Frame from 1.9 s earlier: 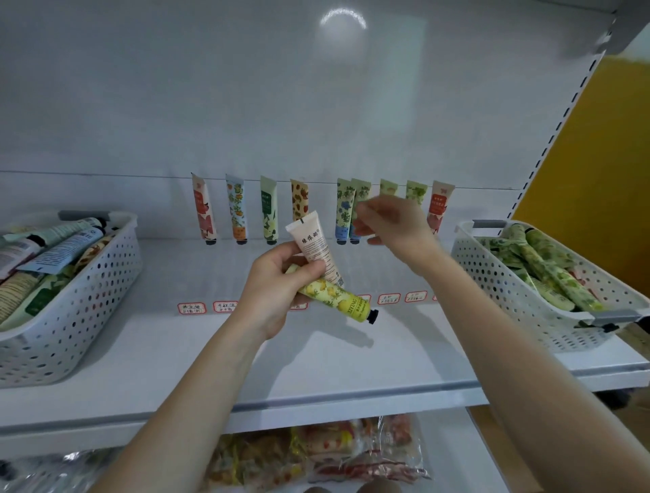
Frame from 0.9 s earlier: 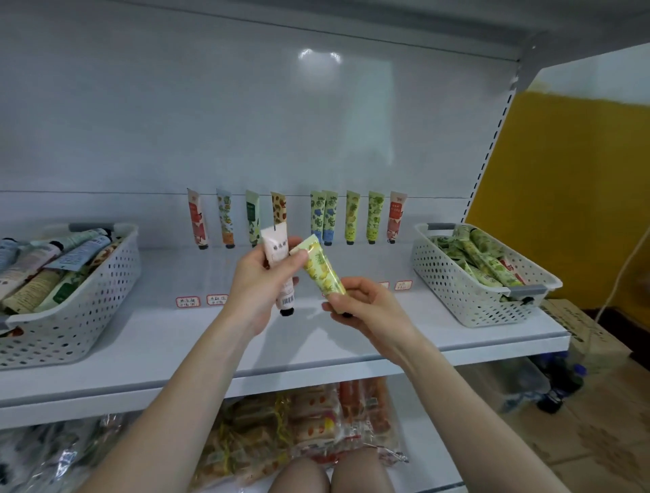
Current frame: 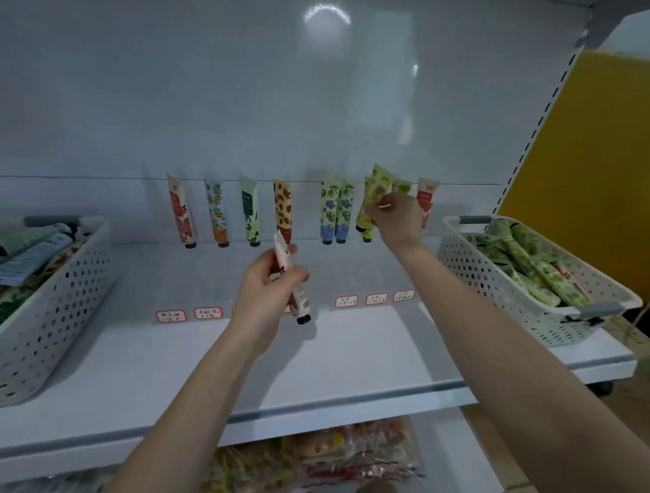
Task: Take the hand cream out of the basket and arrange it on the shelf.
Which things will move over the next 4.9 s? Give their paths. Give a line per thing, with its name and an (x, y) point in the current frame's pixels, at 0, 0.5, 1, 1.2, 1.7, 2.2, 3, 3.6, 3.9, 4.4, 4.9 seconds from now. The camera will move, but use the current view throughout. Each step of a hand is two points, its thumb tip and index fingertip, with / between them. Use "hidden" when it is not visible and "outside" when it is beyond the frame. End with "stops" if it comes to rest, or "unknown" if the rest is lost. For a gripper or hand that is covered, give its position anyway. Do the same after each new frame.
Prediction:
yellow pineapple-print hand cream tube: (374, 196) (369, 199) (369, 198) (369, 198) (369, 209) stops
red and pink hand cream tube: (292, 280) (293, 278) (292, 279) (293, 279) (292, 271) (310, 258) (382, 285) (437, 197) (420, 202) stops
left hand: (305, 265)/(303, 246) (306, 260)/(298, 244) (304, 264)/(298, 248) (306, 264)/(299, 248) (302, 258)/(297, 241) (321, 233)/(291, 222) (368, 262)/(371, 250) (398, 343)/(384, 343) (395, 338)/(382, 347) (396, 340)/(385, 340) (397, 337)/(385, 339)
right hand: (370, 202)/(372, 217) (359, 215)/(369, 223) (363, 213)/(366, 223) (362, 214)/(365, 224) (369, 221)/(372, 233) (325, 306)/(330, 278) (383, 307)/(386, 307) (429, 204)/(436, 210) (415, 210)/(418, 214) (412, 214)/(421, 228) (411, 216)/(413, 228)

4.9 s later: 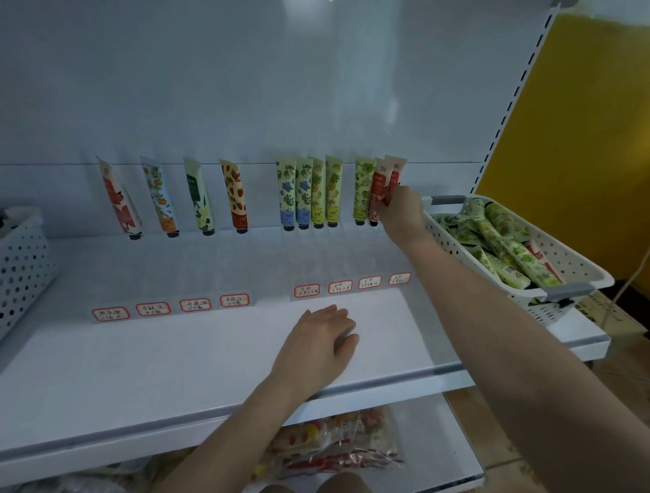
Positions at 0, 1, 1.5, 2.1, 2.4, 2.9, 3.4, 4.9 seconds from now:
green fruit-print hand cream tube: hidden hidden hidden (542, 249) (556, 246) (552, 246) (549, 245) (343, 242)
yellow pineapple-print hand cream tube: hidden hidden hidden (491, 236) (499, 238) (499, 240) (520, 221) (286, 299)
blueberry-print hand cream tube: hidden hidden hidden hidden hidden hidden (485, 205) (263, 306)
left hand: (358, 328)/(349, 329) (350, 330)/(344, 338) (469, 248)/(453, 237) (494, 244)/(467, 219) (497, 246)/(493, 205) (486, 227)/(487, 221) (508, 200)/(505, 189) (256, 267)/(259, 240)
right hand: (379, 197)/(382, 210) (386, 196)/(390, 197) (529, 237)/(540, 250) (523, 266)/(560, 262) (524, 265)/(560, 262) (530, 260)/(570, 262) (529, 258)/(555, 266) (323, 248)/(343, 225)

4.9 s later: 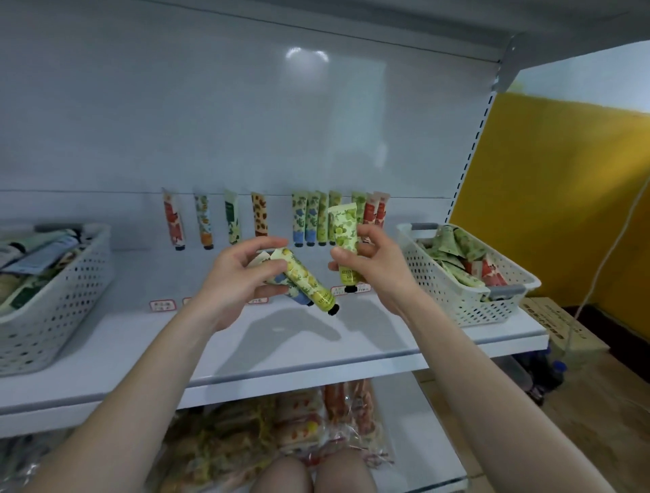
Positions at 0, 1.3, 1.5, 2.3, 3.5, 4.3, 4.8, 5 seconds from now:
green fruit-print hand cream tube: (345, 242) (351, 211) stops
yellow pineapple-print hand cream tube: (307, 282) (306, 261) (305, 263) (304, 266) (302, 272) (327, 218) (325, 223) (325, 223)
blueberry-print hand cream tube: (290, 288) (290, 275) (291, 278) (292, 281) (285, 287) (276, 280) (278, 287) (277, 287)
left hand: (287, 262)/(290, 243) (289, 250)/(288, 246) (289, 249)/(288, 247) (291, 252)/(289, 251) (284, 251)/(281, 246) (267, 240)/(279, 251) (266, 249)/(276, 258) (265, 250)/(275, 259)
right hand: (331, 250)/(344, 235) (351, 216)/(356, 223) (348, 217)/(355, 225) (349, 220)/(355, 226) (307, 290)/(304, 280) (328, 229)/(336, 242) stops

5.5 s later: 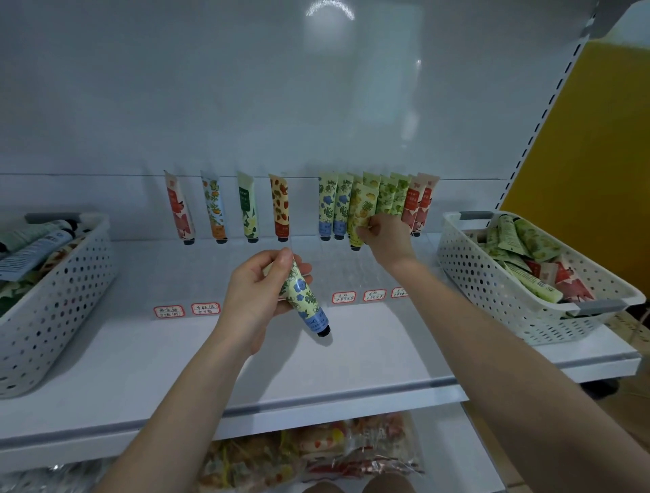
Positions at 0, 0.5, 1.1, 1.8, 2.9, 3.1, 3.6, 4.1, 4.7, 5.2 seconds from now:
blueberry-print hand cream tube: (304, 299) (304, 296) (302, 295) (322, 291) (346, 209) (345, 208) (344, 215) stops
left hand: (288, 249)/(302, 260) (289, 247)/(302, 259) (287, 247)/(301, 258) (318, 235)/(327, 242) (306, 326)/(303, 340) (305, 327)/(300, 341) (306, 327)/(300, 344) (306, 327)/(303, 340) (305, 327)/(300, 342) (304, 327)/(298, 344)
right hand: (362, 227)/(371, 239) (362, 226)/(374, 236) (360, 228)/(370, 238) (339, 312)/(338, 298) (342, 224)/(350, 225) (344, 227)/(352, 230) (346, 226)/(356, 235) (340, 215)/(352, 220) (346, 213)/(353, 228) (346, 217)/(357, 230)

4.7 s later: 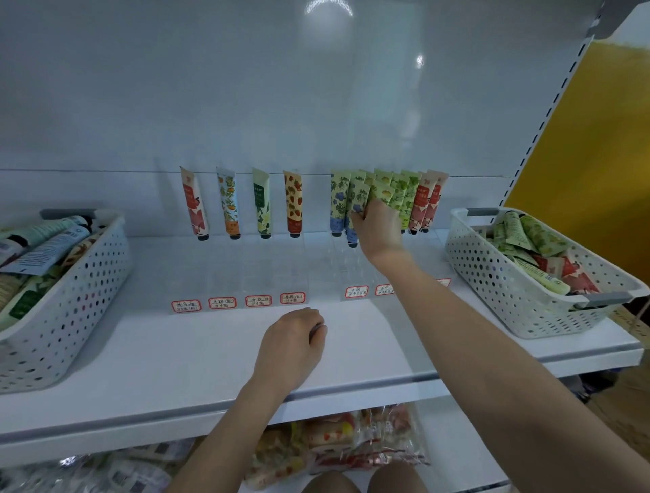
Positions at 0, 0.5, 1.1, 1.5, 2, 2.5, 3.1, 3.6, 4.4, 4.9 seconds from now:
yellow pineapple-print hand cream tube: (382, 193) (382, 193) (380, 209) (377, 208) stops
left hand: (321, 321)/(316, 336) (319, 321)/(314, 337) (320, 320)/(319, 331) (321, 320)/(320, 331) (320, 321)/(319, 332) (322, 321)/(321, 334) (447, 285)/(439, 262) (544, 228)/(529, 222) (532, 237)/(502, 221) (515, 236)/(506, 228)
right hand: (358, 209)/(365, 224) (358, 213)/(370, 226) (376, 214)/(380, 230) (374, 213)/(380, 216) (376, 215)/(380, 218) (378, 223)/(390, 222) (544, 231)/(536, 225) (572, 262)/(593, 271) (559, 255)/(580, 264) (552, 255)/(591, 270)

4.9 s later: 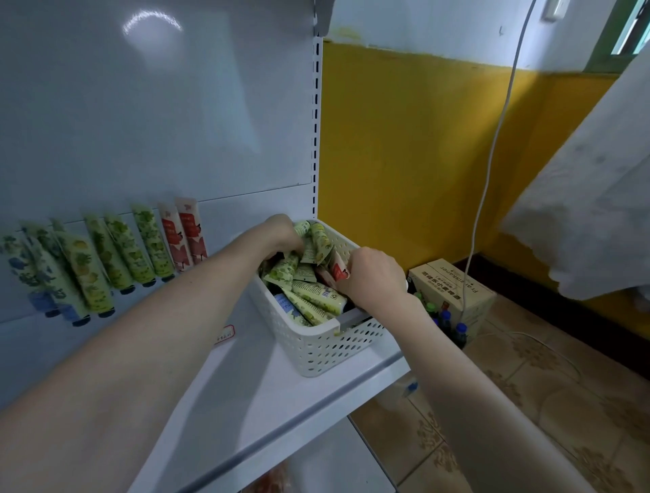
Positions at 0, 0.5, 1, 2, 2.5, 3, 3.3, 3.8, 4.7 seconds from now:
red and pink hand cream tube: (339, 268) (341, 240) (251, 251) (175, 239) (180, 244) stops
pair of green hand cream tubes: (304, 240) (274, 202) (63, 370) outside outside (2, 434) stops
left hand: (303, 251)/(290, 244) (287, 196)/(284, 193) (85, 341)/(89, 326) outside (1, 420)/(2, 395) (13, 420)/(21, 393) stops
right hand: (327, 268)/(357, 278) (334, 240)/(344, 238) (242, 248)/(257, 236) (172, 239)/(183, 229) (179, 242)/(189, 233) (180, 243)/(190, 234) (181, 244)/(190, 235) (182, 245)/(190, 238) (181, 242)/(192, 233)

